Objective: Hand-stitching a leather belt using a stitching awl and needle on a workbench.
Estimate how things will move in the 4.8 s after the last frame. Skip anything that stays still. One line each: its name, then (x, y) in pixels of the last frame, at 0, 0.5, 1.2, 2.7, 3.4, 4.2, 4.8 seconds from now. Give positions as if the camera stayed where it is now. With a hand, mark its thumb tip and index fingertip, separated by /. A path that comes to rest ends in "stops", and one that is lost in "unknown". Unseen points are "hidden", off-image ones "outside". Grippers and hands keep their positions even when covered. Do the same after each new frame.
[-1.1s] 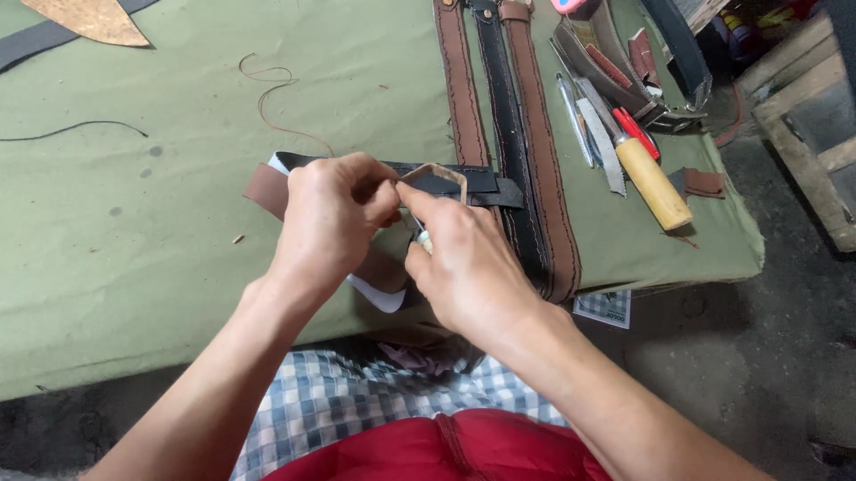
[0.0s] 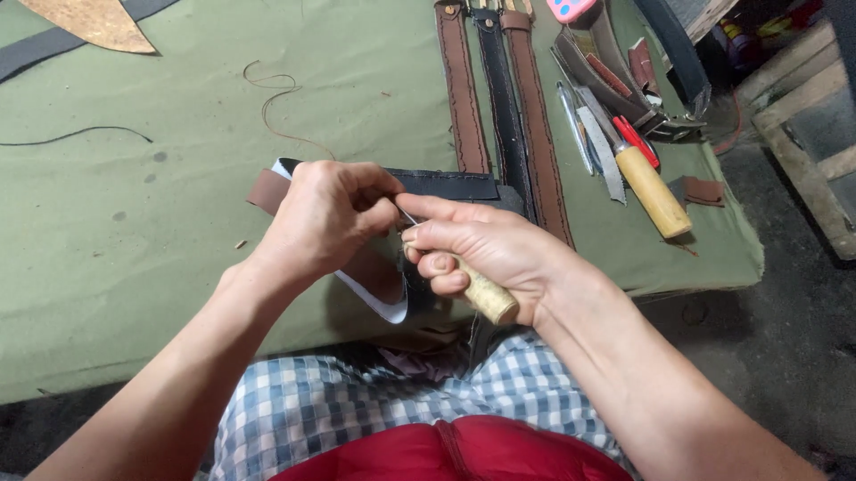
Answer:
left hand: (382, 207)/(401, 195) (390, 214)/(402, 200) (387, 210)/(402, 201) (390, 199)/(395, 197) (371, 195)/(391, 187) (387, 201)/(398, 208) (406, 183)/(405, 203)
right hand: (412, 243)/(389, 207) (420, 264)/(404, 209) (423, 232)/(398, 205) (429, 250)/(406, 173) (420, 251)/(404, 178) (426, 236)/(414, 182) (424, 240)/(414, 184)

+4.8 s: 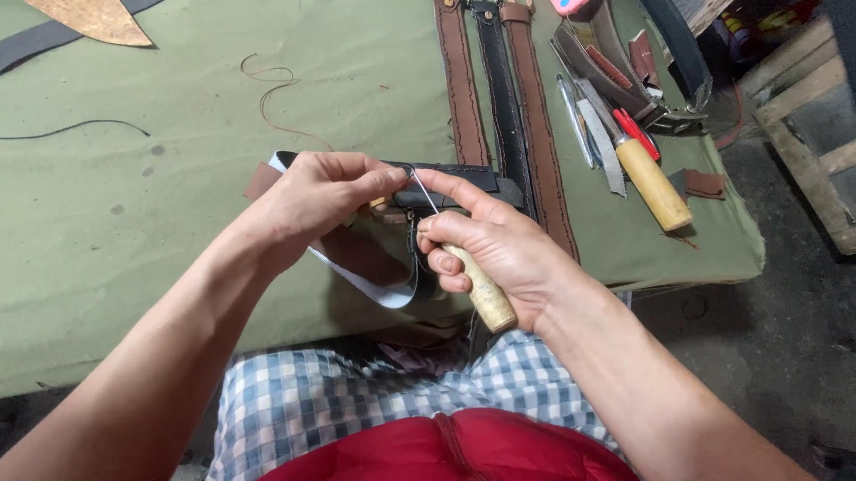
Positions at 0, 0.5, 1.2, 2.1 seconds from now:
stitching awl with pale wooden handle: (472, 274) (495, 254) (485, 202) (581, 160)
black and brown leather strap with white lining: (399, 271) (410, 265) (417, 253) (408, 233)
left hand: (405, 174)/(404, 195) (395, 178)/(393, 188) (417, 181)/(423, 189) (398, 142)/(400, 144)
right hand: (423, 231)/(413, 176) (439, 234)/(420, 170) (426, 163)/(417, 98) (575, 173)/(573, 129)

